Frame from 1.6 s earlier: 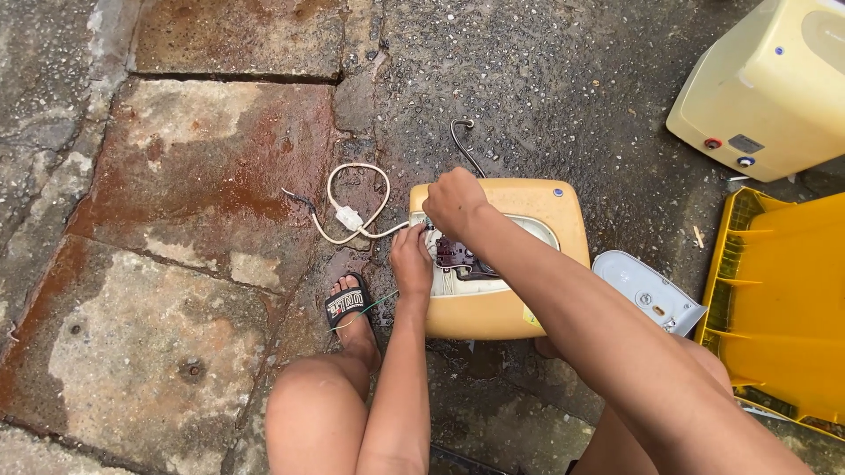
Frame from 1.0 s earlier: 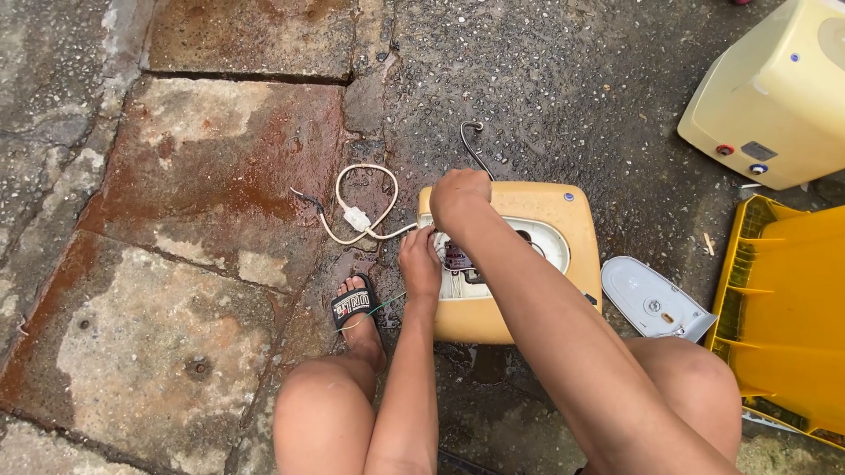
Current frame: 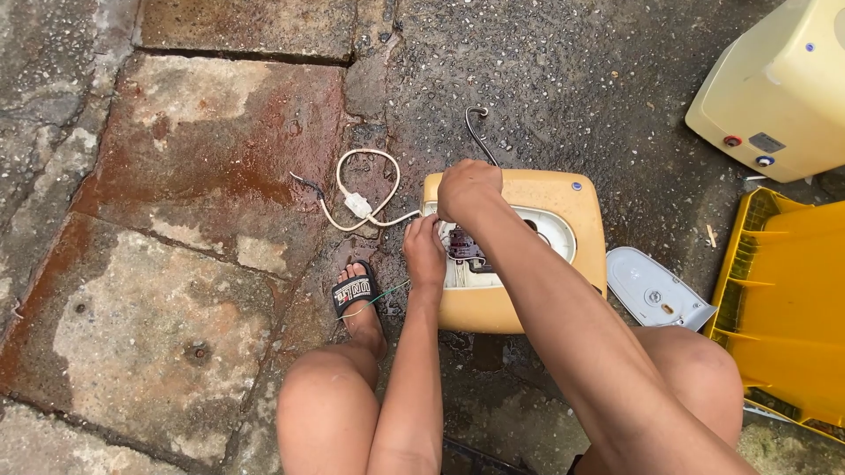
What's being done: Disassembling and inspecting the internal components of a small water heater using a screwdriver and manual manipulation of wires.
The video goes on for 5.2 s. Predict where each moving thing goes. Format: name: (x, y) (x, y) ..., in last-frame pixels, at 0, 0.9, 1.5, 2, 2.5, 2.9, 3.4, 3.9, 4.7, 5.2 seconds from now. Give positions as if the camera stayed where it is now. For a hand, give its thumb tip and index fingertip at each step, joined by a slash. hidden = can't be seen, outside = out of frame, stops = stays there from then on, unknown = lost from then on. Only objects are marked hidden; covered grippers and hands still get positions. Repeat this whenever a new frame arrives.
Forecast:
grey and black screwdriver: hidden (517, 229) (743, 311) (642, 326) (637, 320) (707, 249) (578, 215) (550, 220) (532, 246) (536, 251)
small metal screw: hidden hidden hidden hidden hidden hidden (511, 225) (484, 160) (484, 155) (473, 165)
left hand: (435, 227)/(439, 218) (469, 237)/(478, 224) (584, 267)/(585, 230) (576, 276)/(580, 246) (577, 284)/(581, 251) (571, 282)/(565, 243) (525, 237)/(513, 219) (482, 160)/(493, 150) (479, 146)/(494, 146) (470, 158)/(479, 156)
right hand: (454, 201)/(464, 190) (518, 244)/(531, 228) (719, 292)/(712, 305) (624, 335)/(629, 329) (632, 325)/(637, 321) (666, 236)/(668, 229) (526, 235)/(524, 223) (558, 199)/(530, 207) (536, 227)/(513, 245) (532, 231)/(523, 225)

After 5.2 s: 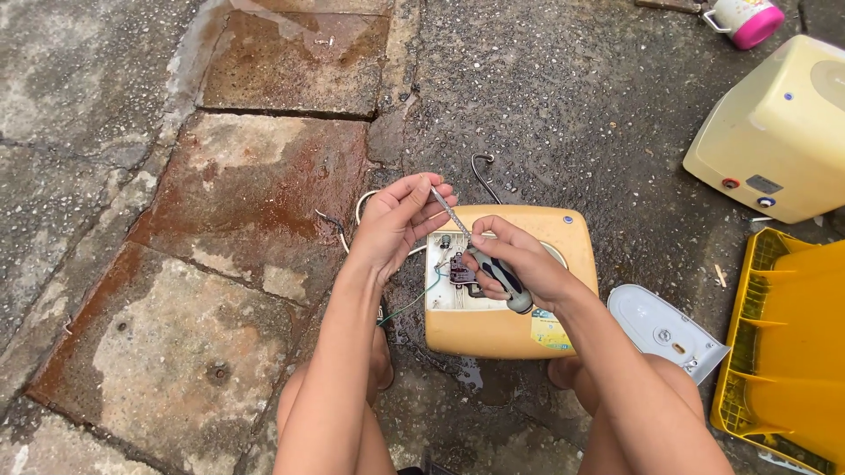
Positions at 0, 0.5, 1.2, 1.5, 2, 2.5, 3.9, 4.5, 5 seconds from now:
grey and black screwdriver: (485, 257) (473, 254) (470, 249) (464, 244) (492, 207) (447, 206) (438, 223) (435, 225) (433, 227)
small metal screw: (430, 186) (417, 169) (412, 193) (403, 220) (422, 237) hidden hidden hidden hidden
left hand: (425, 180)/(437, 180) (417, 181)/(433, 171) (408, 188)/(409, 188) (401, 222)/(400, 214) (419, 241)/(414, 242) (437, 246)/(437, 249) (451, 238)/(430, 183) (449, 236)/(442, 201) (450, 230)/(449, 199)
right hand: (479, 239)/(474, 235) (464, 261)/(466, 236) (467, 253)/(462, 237) (473, 249)/(468, 236) (503, 208)/(502, 184) (445, 212)/(438, 188) (422, 204)/(458, 201) (428, 211)/(448, 204) (441, 215)/(444, 206)

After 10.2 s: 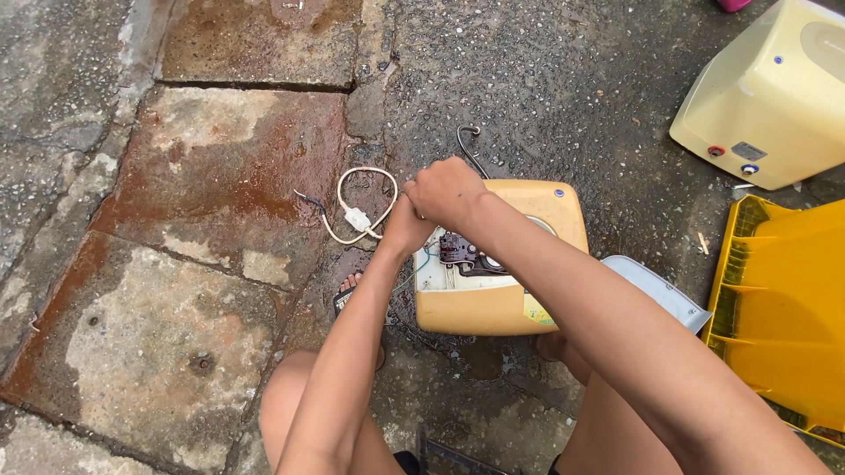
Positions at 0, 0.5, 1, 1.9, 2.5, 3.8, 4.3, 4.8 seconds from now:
left hand: (445, 212)/(439, 183) (432, 216)/(438, 197) (435, 212)/(436, 193) (447, 215)/(434, 197) (437, 216)/(438, 196) (392, 220)/(381, 193) (394, 189)/(385, 172) (396, 187)/(390, 173)
right hand: (421, 192)/(429, 192) (429, 195)/(434, 189) (433, 184)/(437, 184) (432, 205)/(443, 191) (431, 202)/(443, 189) (433, 210)/(422, 196) (429, 212)/(430, 206) (432, 197)/(434, 193)

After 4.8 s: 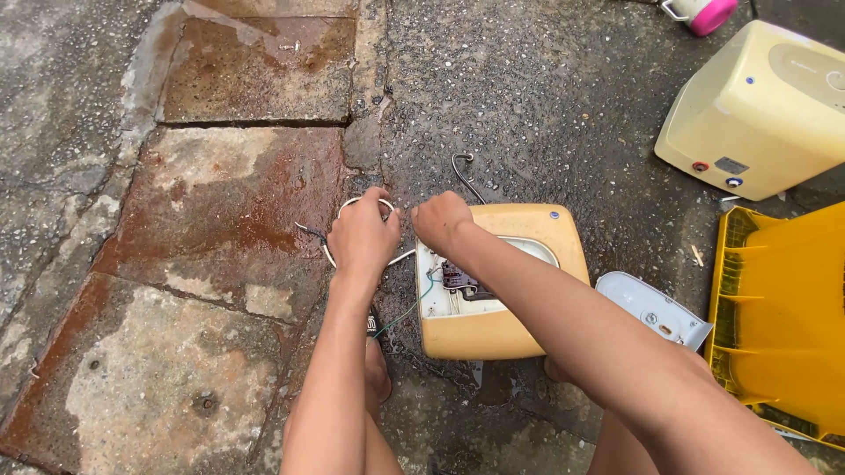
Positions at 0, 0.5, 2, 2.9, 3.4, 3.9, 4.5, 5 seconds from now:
right hand: (427, 223)/(430, 218) (431, 236)/(436, 225) (441, 231)/(439, 225) (421, 228)/(423, 230) (433, 239)/(434, 225) (428, 234)/(433, 224) (424, 229)/(431, 220) (436, 230)/(432, 225)

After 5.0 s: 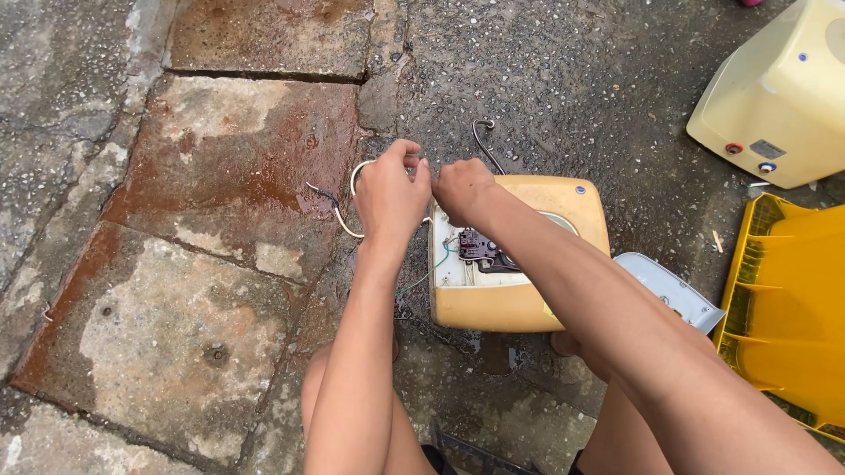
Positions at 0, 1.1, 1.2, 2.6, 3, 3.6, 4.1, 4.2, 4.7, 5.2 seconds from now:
left hand: (419, 168)/(416, 155) (419, 168)/(417, 156) (420, 168)/(418, 156) (383, 168)/(383, 154) (404, 168)/(402, 155) (400, 173)/(400, 157) (397, 173)/(397, 158) (399, 171)/(398, 158) (402, 171)/(402, 158) (417, 178)/(417, 167)

